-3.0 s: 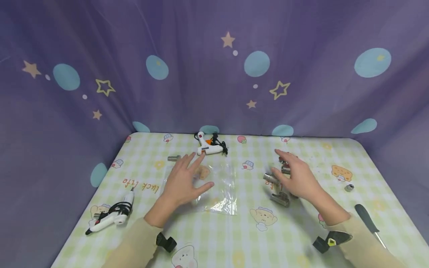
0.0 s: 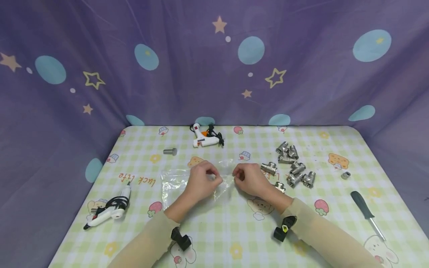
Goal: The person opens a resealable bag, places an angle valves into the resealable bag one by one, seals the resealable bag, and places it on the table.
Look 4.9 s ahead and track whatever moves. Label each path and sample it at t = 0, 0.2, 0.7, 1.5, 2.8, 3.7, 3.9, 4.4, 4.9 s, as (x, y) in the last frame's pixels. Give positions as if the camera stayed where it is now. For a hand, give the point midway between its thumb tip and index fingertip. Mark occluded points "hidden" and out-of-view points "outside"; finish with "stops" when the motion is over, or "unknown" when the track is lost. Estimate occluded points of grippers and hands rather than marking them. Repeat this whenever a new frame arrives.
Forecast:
left hand: (213, 177) (208, 176) (202, 168) (218, 182) stops
right hand: (230, 177) (230, 177) (229, 177) (224, 186) (238, 168) (259, 164) stops

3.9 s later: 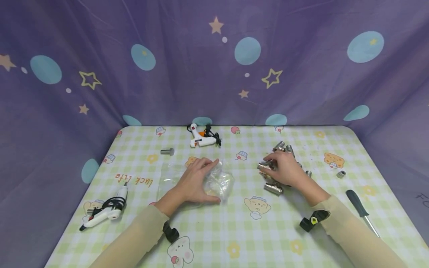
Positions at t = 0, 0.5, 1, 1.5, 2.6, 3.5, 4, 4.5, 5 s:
silver metal angle valve: (266, 165) (266, 166) (264, 166) (256, 164) (228, 174) (213, 187) stops
right hand: (257, 164) (258, 167) (256, 166) (249, 164) (223, 176) (212, 180) (221, 175) (246, 166) (260, 184)

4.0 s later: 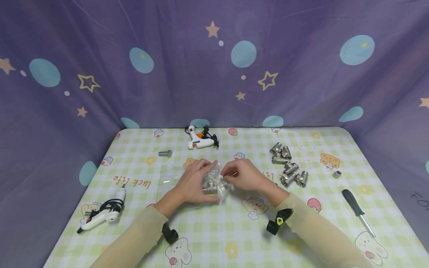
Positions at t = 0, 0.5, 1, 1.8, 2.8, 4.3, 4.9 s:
silver metal angle valve: (271, 189) (271, 189) (270, 183) (265, 177) (236, 168) (212, 183) (209, 186)
right hand: (218, 176) (243, 167) (257, 185) (256, 179) (228, 166) (211, 185) (218, 178)

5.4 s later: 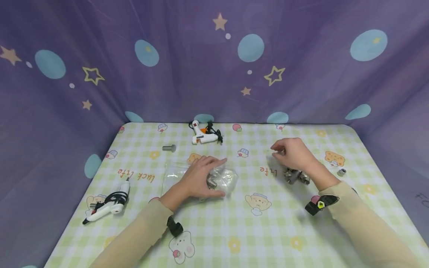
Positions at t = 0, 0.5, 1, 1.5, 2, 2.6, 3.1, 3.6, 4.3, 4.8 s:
silver metal angle valve: (284, 156) (283, 156) (280, 158) (279, 158) (268, 157) (249, 164) (235, 170) (225, 175) (216, 177) (216, 180)
right hand: (267, 152) (280, 157) (276, 158) (274, 158) (262, 158) (244, 165) (230, 172) (221, 178) (215, 181) (225, 175)

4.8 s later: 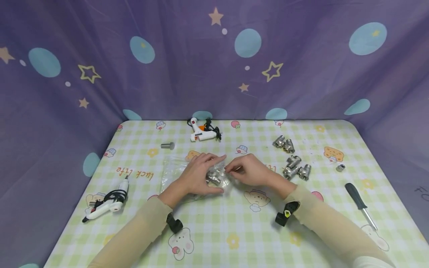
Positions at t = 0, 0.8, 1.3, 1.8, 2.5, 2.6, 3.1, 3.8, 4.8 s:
silver metal angle valve: (279, 142) (279, 142) (280, 141) (279, 141) (264, 142) (260, 144) (244, 157) (220, 174) (214, 179)
right hand: (223, 172) (265, 144) (272, 141) (271, 141) (256, 142) (253, 144) (237, 158) (220, 174) (216, 180)

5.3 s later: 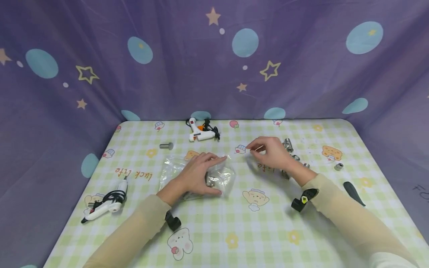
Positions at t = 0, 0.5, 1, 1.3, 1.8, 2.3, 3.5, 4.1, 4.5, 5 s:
silver metal angle valve: (288, 145) (288, 143) (286, 143) (280, 142) (255, 154) (237, 167) (218, 178) (214, 181) stops
right hand: (244, 150) (276, 139) (277, 144) (271, 142) (247, 154) (231, 170) (218, 181) (214, 184) (220, 176) (249, 156)

